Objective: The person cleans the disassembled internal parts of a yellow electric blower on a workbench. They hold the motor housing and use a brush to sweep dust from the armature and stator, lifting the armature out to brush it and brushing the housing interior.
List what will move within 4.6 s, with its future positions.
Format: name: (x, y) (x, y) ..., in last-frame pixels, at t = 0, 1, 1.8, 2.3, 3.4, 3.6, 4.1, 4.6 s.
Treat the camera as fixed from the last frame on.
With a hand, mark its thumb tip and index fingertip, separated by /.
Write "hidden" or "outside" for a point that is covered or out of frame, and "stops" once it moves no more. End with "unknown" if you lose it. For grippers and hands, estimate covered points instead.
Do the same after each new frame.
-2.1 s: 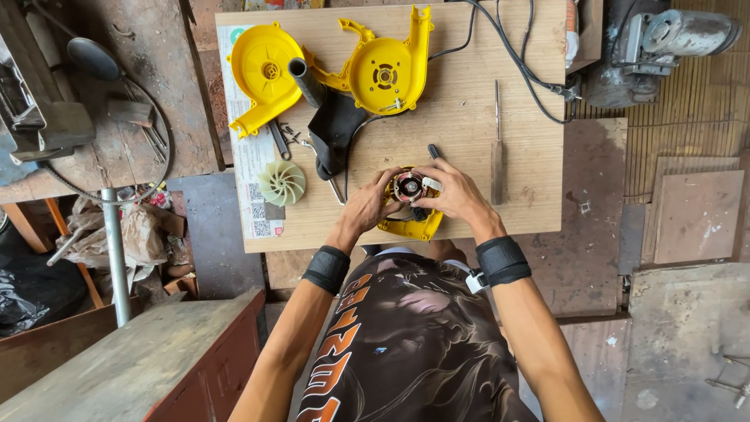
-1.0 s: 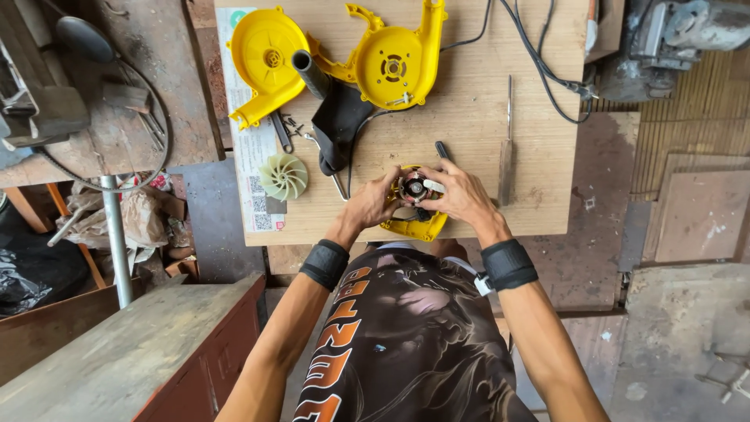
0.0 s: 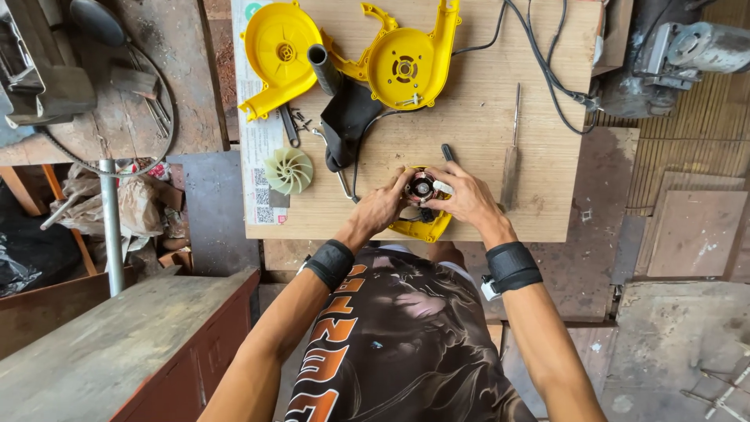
white cleaning brush: (443, 188) (444, 207) (449, 201) (450, 185) (440, 175) (477, 168) (465, 190) (483, 205)
copper-wound motor armature: (423, 188) (419, 202) (420, 194) (419, 190) (418, 194) (419, 193) (420, 187) (423, 194)
left hand: (409, 200)/(411, 169) (410, 219)/(411, 167) (411, 216)/(411, 165) (413, 186)/(409, 165) (408, 193)/(409, 166) (415, 197)/(408, 168) (420, 207)/(412, 164) (425, 201)/(423, 184)
right hand: (425, 208)/(429, 171) (428, 214)/(426, 181) (429, 209)/(434, 181) (430, 190)/(442, 181) (427, 190)/(436, 181) (461, 163)/(460, 161) (458, 182)/(454, 184) (476, 194)/(473, 201)

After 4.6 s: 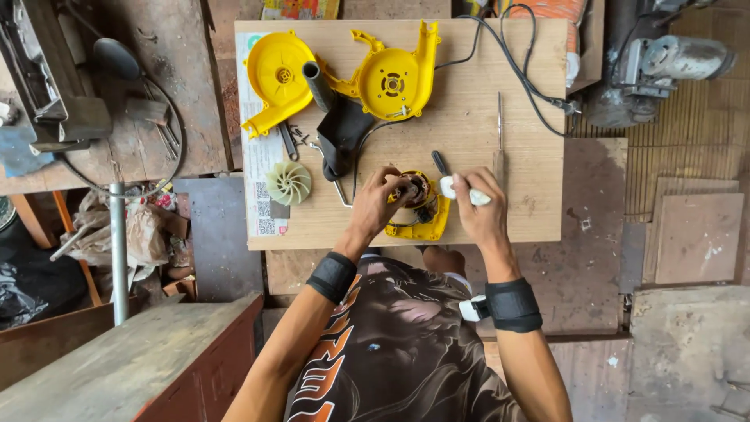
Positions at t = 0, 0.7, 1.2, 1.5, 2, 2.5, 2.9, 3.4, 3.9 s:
white cleaning brush: (464, 192) (444, 209) (456, 194) (473, 205) (473, 187) (475, 200) (477, 207) (471, 230) (470, 235)
left hand: (412, 196)/(408, 180) (410, 199)/(408, 181) (406, 204)/(405, 182) (409, 216)/(407, 172) (412, 212)/(409, 177) (409, 201)/(408, 168) (407, 202)/(409, 168) (412, 222)/(410, 172) (415, 219)/(397, 174)
right hand: (456, 181)/(455, 190) (431, 201)/(441, 207) (441, 190)/(450, 189) (461, 201)/(473, 203) (459, 189)/(473, 185) (466, 202)/(468, 199) (469, 206)/(478, 202) (459, 225)/(474, 225) (469, 241)/(467, 225)

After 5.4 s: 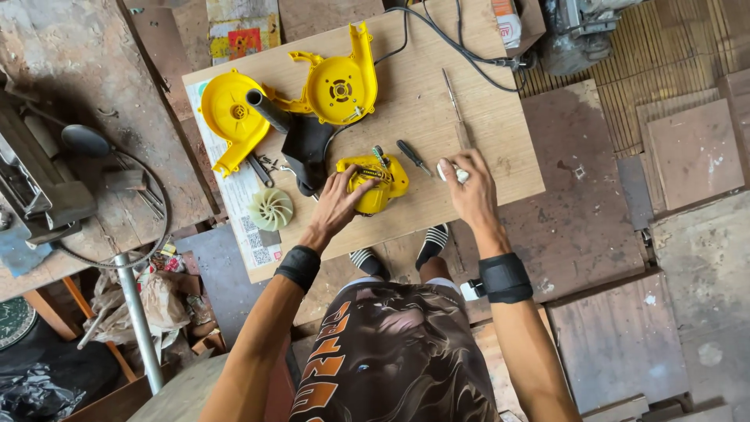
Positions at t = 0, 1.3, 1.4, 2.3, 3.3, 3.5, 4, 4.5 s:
yellow motor housing with stator: (374, 183) (391, 165) (392, 165) (383, 178) (368, 198) stops
white cleaning brush: (452, 172) (423, 157) (428, 136) (478, 125) (409, 182) (399, 177) (400, 167) (384, 162)
copper-wound motor armature: hidden hidden hidden (383, 182) (359, 182) (363, 182) (357, 181) (356, 181)
left hand: (359, 204)/(376, 178) (370, 190)/(388, 161) (373, 191)/(390, 159) (383, 197)/(351, 150) (355, 186)/(345, 169) (360, 187)/(348, 169) (364, 194)/(343, 165) (364, 196)/(345, 171)
right hand: (444, 163)/(446, 166) (446, 170)/(432, 153) (444, 151)/(440, 137) (474, 138)/(479, 133) (401, 185)/(405, 181) (390, 180)/(394, 177) (394, 170)/(398, 167) (379, 162)/(381, 162)

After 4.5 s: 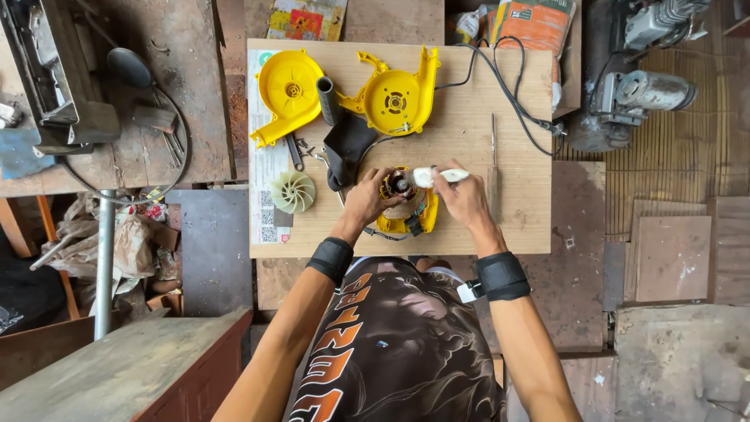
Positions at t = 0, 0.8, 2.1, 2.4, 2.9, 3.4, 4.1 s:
white cleaning brush: (439, 176) (424, 175) (405, 163) (396, 163) (445, 166) (440, 183) (429, 199)
right hand: (436, 175)/(434, 175) (419, 180)/(417, 178) (396, 168)/(402, 160) (387, 177)/(391, 161) (435, 166)/(442, 165) (433, 184)/(436, 184) (419, 201)/(422, 200)

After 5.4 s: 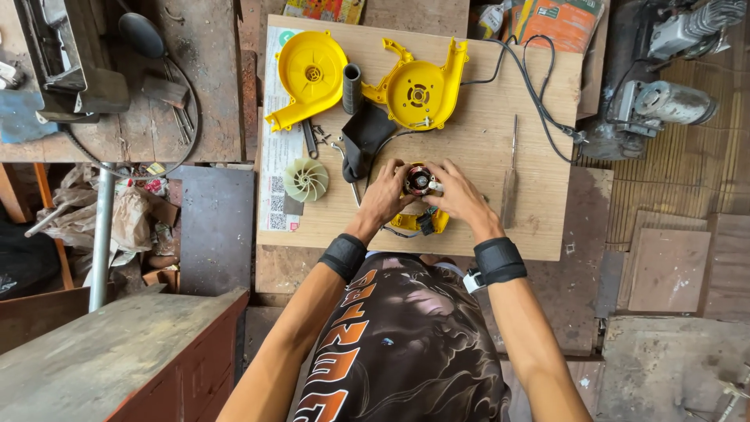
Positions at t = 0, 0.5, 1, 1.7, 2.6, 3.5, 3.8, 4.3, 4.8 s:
white cleaning brush: (435, 185) (453, 182) (450, 182) (449, 184) (487, 183) (454, 190) (455, 192) (454, 190) (452, 197)
left hand: (416, 200)/(408, 164) (418, 196)/(410, 163) (419, 197)/(414, 162) (418, 202)/(415, 161) (417, 191)/(416, 159) (418, 193)/(423, 161) (422, 197)/(423, 164) (416, 197)/(417, 165) (417, 201)/(415, 166)
right hand: (426, 202)/(427, 162) (427, 200)/(429, 165) (426, 199)/(426, 168) (425, 201)/(427, 169) (463, 177)/(465, 171) (446, 188)/(448, 184) (448, 191)/(450, 184) (432, 195)/(425, 178) (438, 191)/(427, 177)

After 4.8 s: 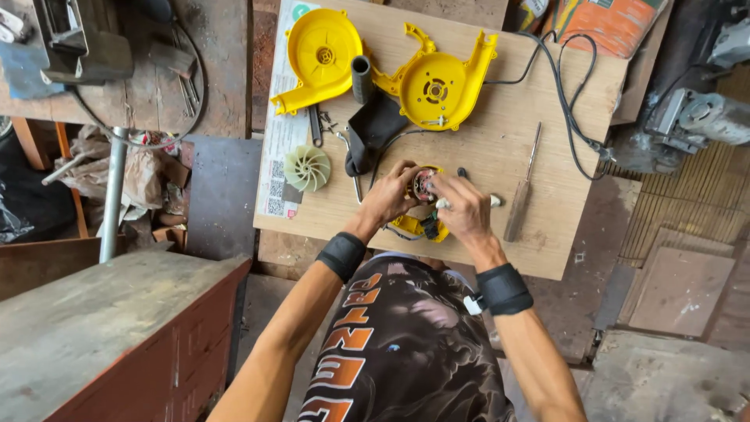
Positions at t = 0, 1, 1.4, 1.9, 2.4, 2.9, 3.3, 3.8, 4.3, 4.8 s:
yellow motor housing with stator: (423, 205) (430, 209) (432, 210) (428, 212) (435, 207) (434, 199) (437, 197) (433, 195) stops
white cleaning brush: (459, 203) (457, 206) (459, 203) (456, 208) (467, 217) (496, 218) (513, 217) (518, 216) (530, 213) (544, 219)
copper-wound motor armature: (427, 185) (434, 189) (436, 189) (434, 194) (437, 194) (459, 192) (471, 190) (485, 190) (493, 187) (514, 187)
left hand: (422, 202)/(423, 165) (418, 204)/(427, 168) (423, 205)/(426, 168) (434, 216)/(428, 177) (434, 213)/(429, 178) (425, 201)/(430, 167) (425, 201)/(431, 166) (432, 197)/(429, 162) (425, 188)/(423, 154) (421, 190)/(421, 155)
right hand: (446, 194)/(435, 179) (454, 199)/(440, 179) (453, 198)/(442, 184) (447, 201)/(440, 189) (455, 203)/(446, 190) (478, 197)/(479, 189) (493, 191)/(496, 186) (503, 194)/(503, 183) (515, 188)/(520, 181) (555, 185)/(555, 185)

